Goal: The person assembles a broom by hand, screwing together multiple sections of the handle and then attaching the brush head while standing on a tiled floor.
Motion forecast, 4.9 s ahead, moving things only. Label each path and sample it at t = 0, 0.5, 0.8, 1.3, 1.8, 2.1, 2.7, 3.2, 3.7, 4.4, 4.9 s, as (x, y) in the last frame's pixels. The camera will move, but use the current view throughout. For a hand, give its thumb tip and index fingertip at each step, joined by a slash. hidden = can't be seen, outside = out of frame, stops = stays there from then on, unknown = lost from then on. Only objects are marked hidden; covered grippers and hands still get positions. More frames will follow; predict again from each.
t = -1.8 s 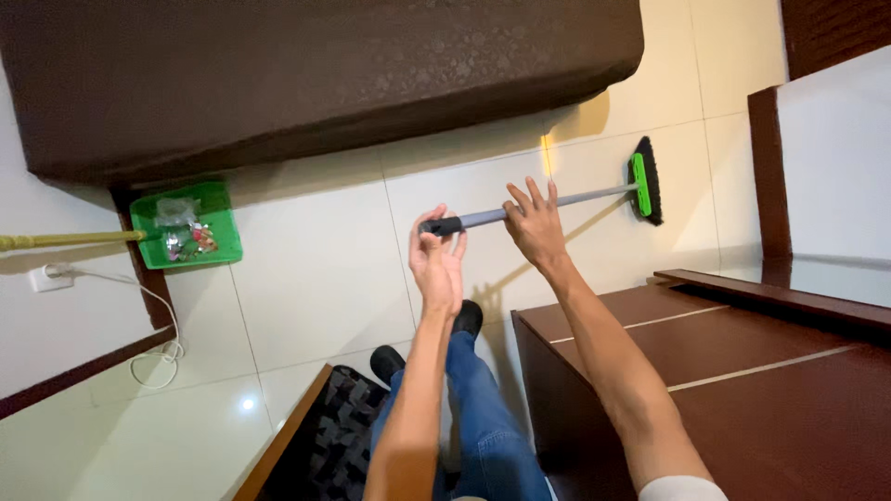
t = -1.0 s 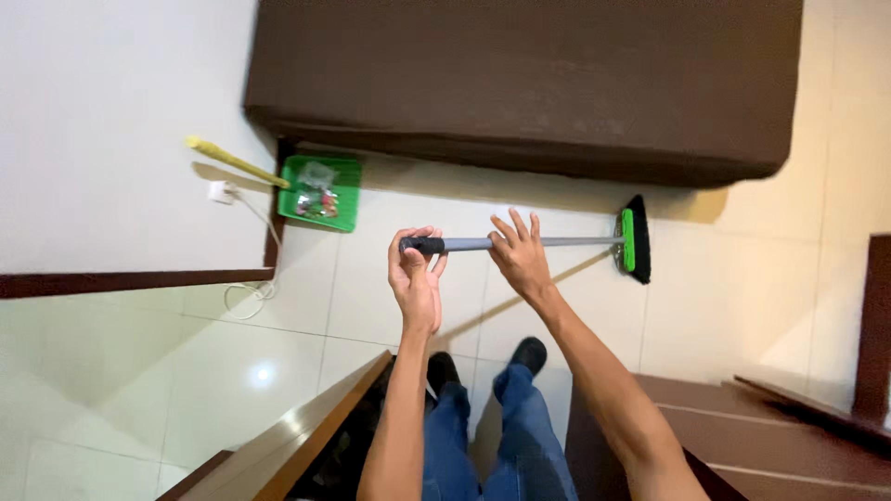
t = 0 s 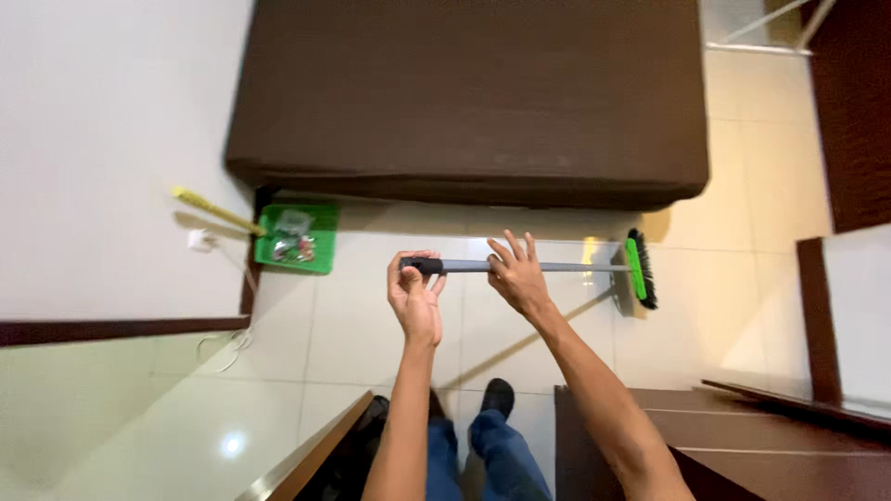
broom with gray handle and green and black head: (543, 266) (609, 283) (587, 288) (493, 275) (469, 281) (527, 289) (631, 314) (558, 298) (445, 263) (510, 249) (654, 251)
left hand: (405, 268)/(413, 255) (504, 270)/(509, 261) (472, 285)/(480, 273) (363, 299)/(370, 277) (323, 310)/(330, 290) (388, 292)/(397, 278) (536, 286)/(539, 273) (451, 259)/(460, 247) (311, 241)/(321, 226) (386, 223)/(390, 211) (569, 236)/(569, 226)
right hand: (492, 275)/(492, 262) (562, 287)/(562, 276) (535, 297)/(538, 287) (445, 288)/(445, 275) (422, 287)/(420, 278) (477, 289)/(476, 279) (575, 309)/(579, 298) (507, 290)/(512, 279) (398, 264)/(403, 252) (462, 247)/(464, 239) (600, 255)/(603, 244)

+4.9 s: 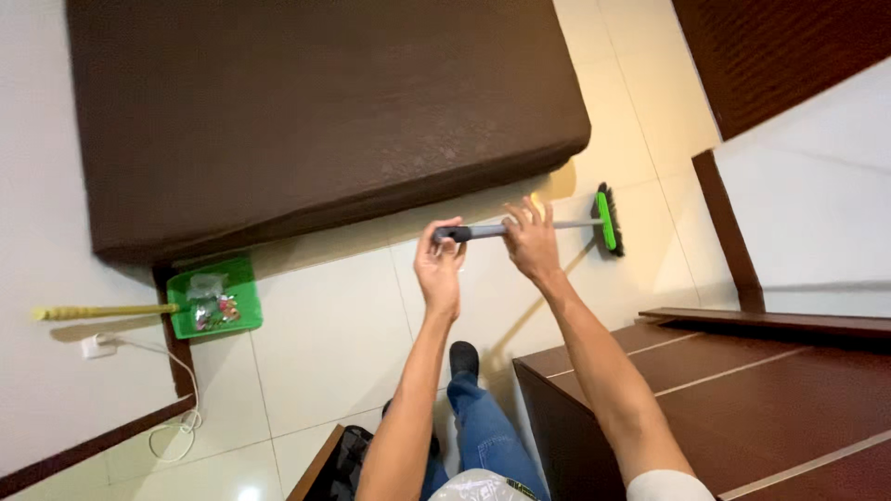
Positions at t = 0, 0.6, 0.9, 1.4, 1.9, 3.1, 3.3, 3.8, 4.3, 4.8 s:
broom with gray handle and green and black head: (546, 225) (518, 230) (452, 241) (332, 275) (277, 309) (553, 256) (572, 257) (564, 254) (494, 269) (363, 301)
left hand: (447, 237)/(450, 223) (410, 256)/(415, 237) (325, 277)/(331, 253) (171, 335)/(186, 306) (91, 396)/(117, 359) (423, 238)/(434, 226) (455, 238)/(464, 228) (451, 245)/(457, 231) (362, 274)/(373, 254) (184, 342)/(202, 307)
right hand: (504, 236)/(504, 224) (474, 251)/(474, 236) (409, 258)/(411, 246) (301, 291)/(299, 277) (259, 316)/(253, 304) (505, 260)/(506, 247) (526, 261)/(528, 249) (515, 263)/(517, 251) (447, 277)/(449, 264) (325, 307)/(326, 293)

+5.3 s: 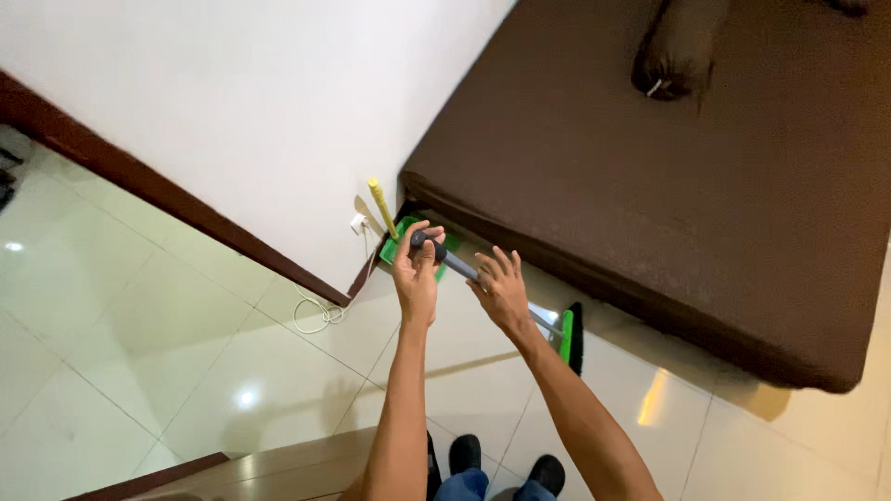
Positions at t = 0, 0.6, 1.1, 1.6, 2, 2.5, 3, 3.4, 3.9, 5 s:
broom with gray handle and green and black head: (510, 298) (513, 293) (660, 359) (801, 449) (757, 457) (697, 427) (583, 387) (499, 345) (451, 318) (729, 413)
left hand: (431, 240)/(430, 225) (440, 231)/(439, 214) (581, 256)/(584, 237) (697, 360)/(695, 344) (670, 386)/(666, 372) (613, 351)/(609, 333) (498, 298)/(508, 283) (412, 269)/(425, 257) (350, 269)/(358, 252) (643, 312)/(654, 308)
right hand: (469, 284)/(479, 278) (482, 277)/(489, 264) (607, 317)/(615, 310) (721, 411)/(727, 405) (685, 432)/(695, 423) (627, 397)/(638, 390) (532, 348)/(544, 343) (462, 316)/(474, 306) (422, 299)/(429, 290) (666, 369)/(674, 359)

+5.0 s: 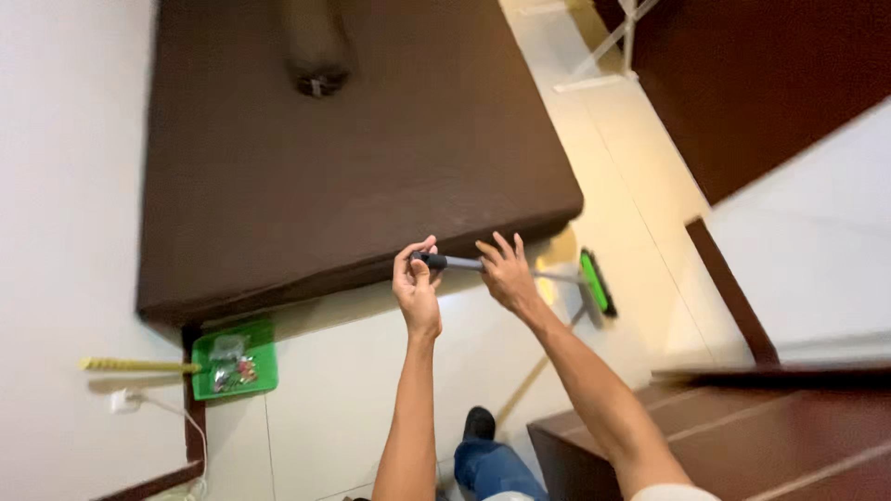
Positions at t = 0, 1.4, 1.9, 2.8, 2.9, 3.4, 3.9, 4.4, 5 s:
broom with gray handle and green and black head: (529, 273) (595, 193) (556, 206) (418, 266) (401, 279) (361, 303) (294, 325) (222, 357) (359, 309)
left hand: (417, 259)/(425, 248) (526, 210)/(527, 205) (474, 225)/(462, 213) (295, 289)/(303, 267) (274, 295)/(282, 272) (223, 328)/(230, 305) (150, 354)/(160, 332) (60, 397)/(64, 370) (200, 304)/(216, 284)
right hand: (484, 271)/(484, 260) (559, 227)/(559, 216) (518, 240)/(517, 227) (381, 284)/(383, 270) (368, 291)/(369, 277) (334, 316)/(333, 300) (277, 336)/(277, 321) (219, 355)/(212, 339) (331, 298)/(329, 290)

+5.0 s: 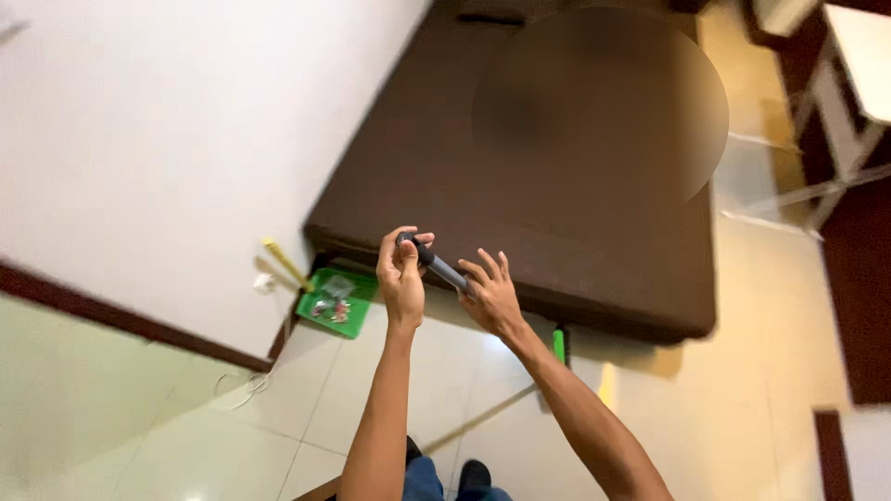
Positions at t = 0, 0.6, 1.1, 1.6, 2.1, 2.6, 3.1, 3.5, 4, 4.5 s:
broom with gray handle and green and black head: (493, 306) (663, 362) (680, 385) (608, 383) (510, 340) (428, 316) (421, 314) (493, 313) (609, 336) (561, 320)
left hand: (406, 238)/(416, 230) (564, 291)/(571, 282) (603, 330)/(605, 316) (544, 309)/(550, 296) (431, 276)/(440, 263) (351, 279)/(354, 261) (343, 295)/(340, 275) (419, 269)/(417, 250) (532, 292)/(525, 274) (492, 312)/(488, 295)
right hand: (462, 289)/(464, 282) (604, 346)/(609, 339) (616, 372)/(624, 361) (564, 366)/(568, 351) (473, 330)/(483, 322) (404, 318)/(412, 306) (405, 316)/(405, 300) (468, 307)/(472, 296) (572, 332)/(574, 323) (527, 333)/(529, 318)

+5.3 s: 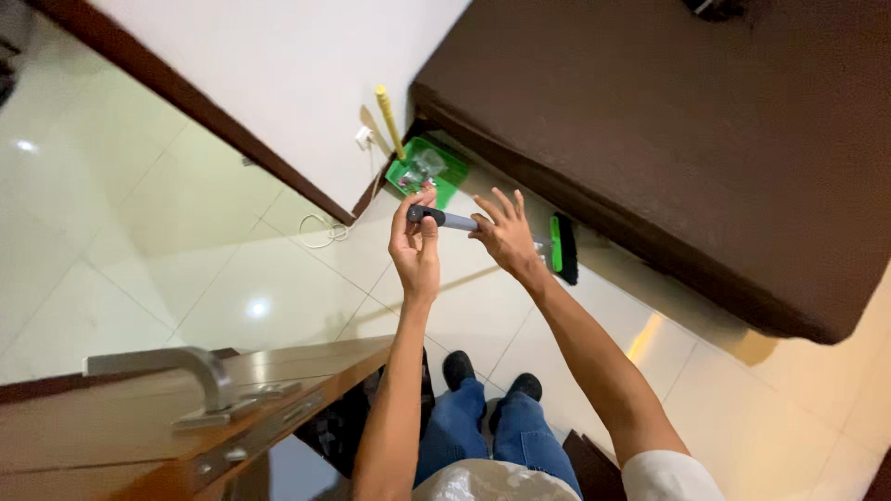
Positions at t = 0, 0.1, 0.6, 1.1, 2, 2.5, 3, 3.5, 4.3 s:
broom with gray handle and green and black head: (501, 232) (484, 227) (432, 222) (500, 240) (676, 313) (610, 273) (508, 239) (451, 218) (585, 245)
left hand: (429, 217)/(423, 192) (415, 219)/(408, 196) (366, 232)/(357, 211) (442, 223)/(436, 200) (634, 260)/(636, 242) (561, 222)/(556, 196) (457, 190)/(451, 161) (427, 201)/(424, 176) (584, 222)/(578, 183)
right hand: (471, 238)/(474, 218) (458, 235)/(460, 215) (416, 231)/(414, 211) (479, 244)/(481, 228) (629, 302)/(639, 292) (565, 269)/(574, 256) (479, 238)/(487, 221) (440, 215)/(443, 201) (568, 238)/(569, 222)

